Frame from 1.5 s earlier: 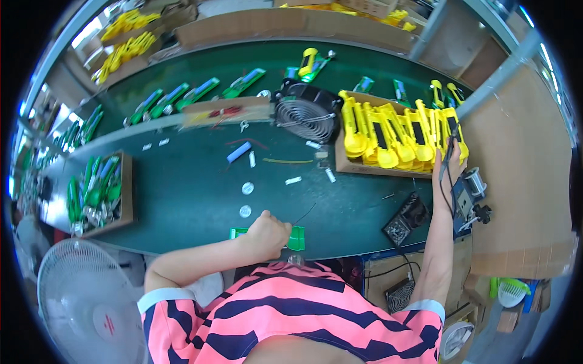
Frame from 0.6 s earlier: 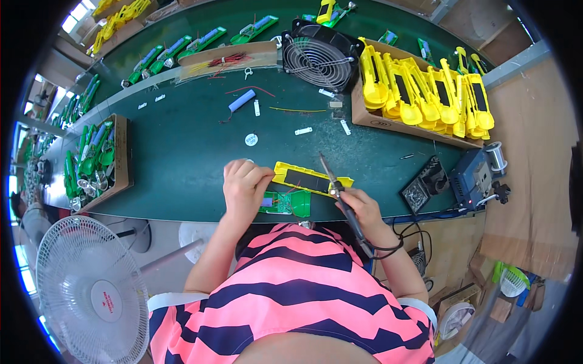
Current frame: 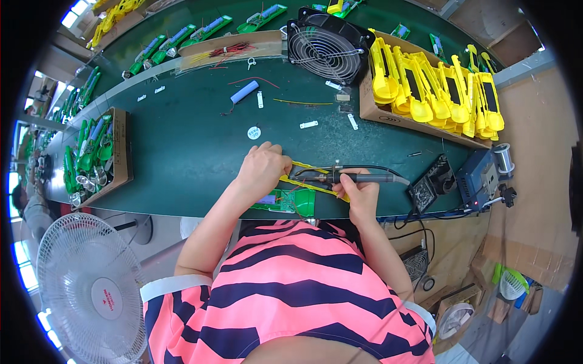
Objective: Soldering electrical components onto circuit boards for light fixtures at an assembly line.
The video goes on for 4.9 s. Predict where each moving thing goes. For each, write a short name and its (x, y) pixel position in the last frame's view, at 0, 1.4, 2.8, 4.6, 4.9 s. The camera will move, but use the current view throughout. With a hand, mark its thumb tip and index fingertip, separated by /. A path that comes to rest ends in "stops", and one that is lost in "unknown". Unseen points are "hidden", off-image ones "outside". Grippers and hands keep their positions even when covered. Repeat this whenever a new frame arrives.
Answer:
soldering iron: (351, 177) (365, 197) (366, 188) (333, 189) (339, 182)
yellow housing with solar panel: (312, 177) (319, 178) (302, 174) (306, 157) (306, 157)
green housing with circuit board: (284, 201) (284, 201) (284, 201) (302, 192) (303, 184)
left hand: (281, 171)/(283, 171) (276, 169)/(278, 170) (295, 177)/(296, 177) (280, 194)/(279, 184) (297, 187)/(297, 183)
right hand: (342, 174)/(341, 172) (343, 205)/(358, 181) (345, 186)/(352, 172) (316, 209)/(327, 174) (323, 201)/(330, 170)

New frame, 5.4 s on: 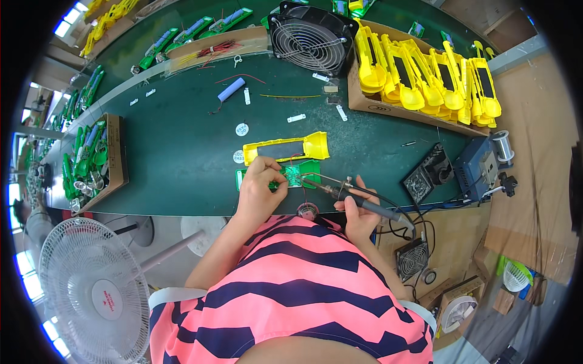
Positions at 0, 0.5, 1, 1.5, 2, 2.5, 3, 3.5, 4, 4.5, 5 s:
soldering iron: (363, 202) (357, 197) (366, 197) (365, 202) (364, 202) (364, 204) (362, 199) (362, 200) (358, 199) (359, 198) (374, 199)
left hand: (282, 183)/(279, 180) (282, 183)/(280, 181) (282, 181)/(281, 178) (281, 180)/(280, 175) (281, 181)/(280, 175) (264, 196)/(263, 192) (273, 190)/(280, 179) (279, 194)/(287, 185) (279, 194)/(286, 186) (280, 191)/(287, 185) (281, 189)/(286, 184)
right hand: (342, 200)/(348, 189) (336, 195)/(342, 186) (345, 196)/(351, 185) (347, 201)/(354, 189) (347, 201)/(353, 190) (347, 202)/(354, 190) (343, 196)/(349, 187) (343, 198)/(350, 188) (339, 196)/(344, 187) (340, 196)/(345, 187) (355, 195)/(358, 186)

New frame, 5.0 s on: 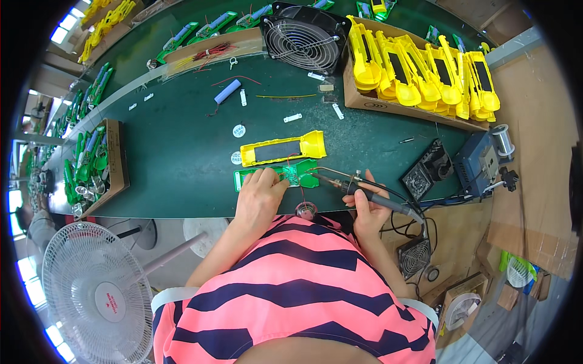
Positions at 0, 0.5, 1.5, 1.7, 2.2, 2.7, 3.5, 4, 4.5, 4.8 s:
soldering iron: (373, 197) (390, 193) (392, 197) (392, 196) (408, 198) (478, 100) (347, 188) (343, 168) (343, 169) (349, 171)
yellow housing with solar panel: (282, 149) (280, 150) outside outside outside outside outside outside hidden hidden
green housing with circuit board: (280, 175) (280, 175) outside (334, 1) stops
green housing with circuit board: hidden (327, 8) (327, 8) (327, 11) outside (289, 183) (288, 195) stops
yellow housing with solar panel: hidden hidden hidden hidden hidden (471, 83) (305, 171) stops
left hand: (280, 188)/(285, 183) (237, 157)/(241, 147) (305, 9)/outside (322, 15)/(333, 11) (317, 14)/outside (291, 201)/(293, 160) (276, 164)/(277, 161) (273, 174)/(275, 173) stops
right hand: (354, 193)/(358, 184) (380, 188)/(384, 182) (384, 191)/(392, 187) (386, 192)/(394, 188) (402, 180)/(409, 177) (470, 104)/(482, 93) (336, 191)/(339, 176) (333, 167)/(333, 164) (326, 170)/(326, 166) (338, 171)/(338, 164)

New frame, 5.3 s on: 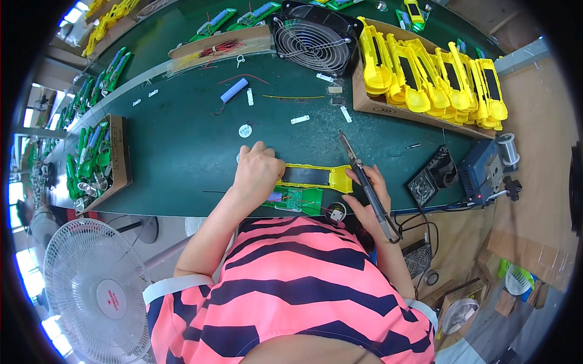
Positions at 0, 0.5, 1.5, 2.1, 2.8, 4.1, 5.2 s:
soldering iron: (366, 185) (365, 183) (366, 169) (360, 169) (320, 191) (366, 204) (374, 200)
yellow housing with solar panel: (310, 177) (316, 177) (294, 171) (294, 172) (292, 170) (298, 150) (298, 150)
left hand: (275, 175)/(276, 175) (306, 187)/(309, 178) (290, 176)/(292, 173) (290, 175)/(292, 173) (292, 176)/(292, 173) (292, 183)/(290, 180) (293, 182)/(291, 180)
right hand: (346, 195)/(357, 171) (345, 192)/(358, 168) (354, 173)/(354, 165) (348, 172)/(348, 165) (306, 213)/(316, 175) (348, 203)/(355, 191) (357, 199)/(364, 187)

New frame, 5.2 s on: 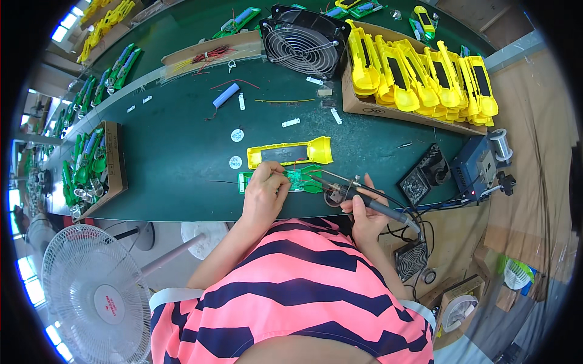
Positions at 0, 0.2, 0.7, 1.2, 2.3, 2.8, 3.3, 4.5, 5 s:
soldering iron: (366, 200) (365, 204) (366, 204) (366, 207) (356, 201) (363, 200) (360, 203) (397, 198) (370, 188)
yellow housing with solar panel: (289, 153) (289, 153) (289, 153) (289, 153) (289, 153) (289, 153) (289, 153) (283, 158) (280, 141)
left hand: (286, 184)/(283, 182) (287, 183)/(284, 181) (287, 184)/(284, 181) (259, 191)/(242, 198) (280, 200)/(289, 189) (279, 198)/(288, 188) (281, 197)/(287, 187) (259, 184)/(247, 161) (281, 188)/(288, 179)
right hand: (350, 200)/(356, 188) (349, 202)/(355, 191) (350, 202)/(357, 191) (348, 205)/(354, 192) (341, 200)/(347, 189) (347, 199)/(352, 189) (346, 202)/(350, 191) (392, 193)/(397, 184) (360, 188)/(361, 179)

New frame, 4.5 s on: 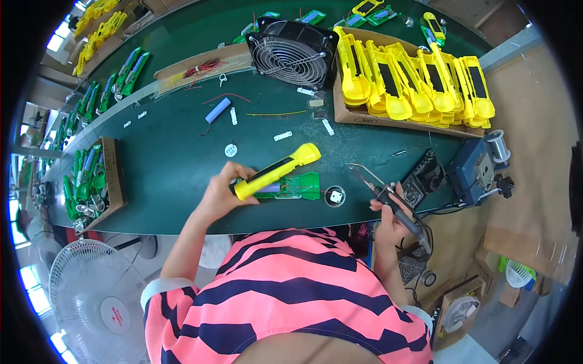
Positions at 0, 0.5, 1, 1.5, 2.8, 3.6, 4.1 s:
soldering iron: (392, 206) (363, 197) (356, 188) (360, 189) (399, 199) (385, 204) (384, 203)
green housing with circuit board: (284, 187) (284, 182) (284, 182) (284, 182) (291, 177) (330, 11) (337, 10)
yellow housing with solar panel: (276, 171) (272, 155) (272, 155) (272, 155) (274, 166) (318, 5) hidden
green housing with circuit board: (312, 17) (312, 17) (312, 17) (312, 17) (312, 17) (312, 17) (327, 6)
left hand: (254, 197)/(241, 175) (275, 201)/(282, 192) (279, 195)/(284, 189) (279, 195)/(284, 190) (260, 195)/(243, 180) (306, 28)/(304, 8) (323, 10)/outside
right hand: (386, 201)/(391, 191) (353, 198)/(354, 189) (342, 190)/(344, 181) (348, 188)/(347, 180) (389, 194)/(398, 182) (376, 202)/(386, 198) (378, 199)/(384, 194)

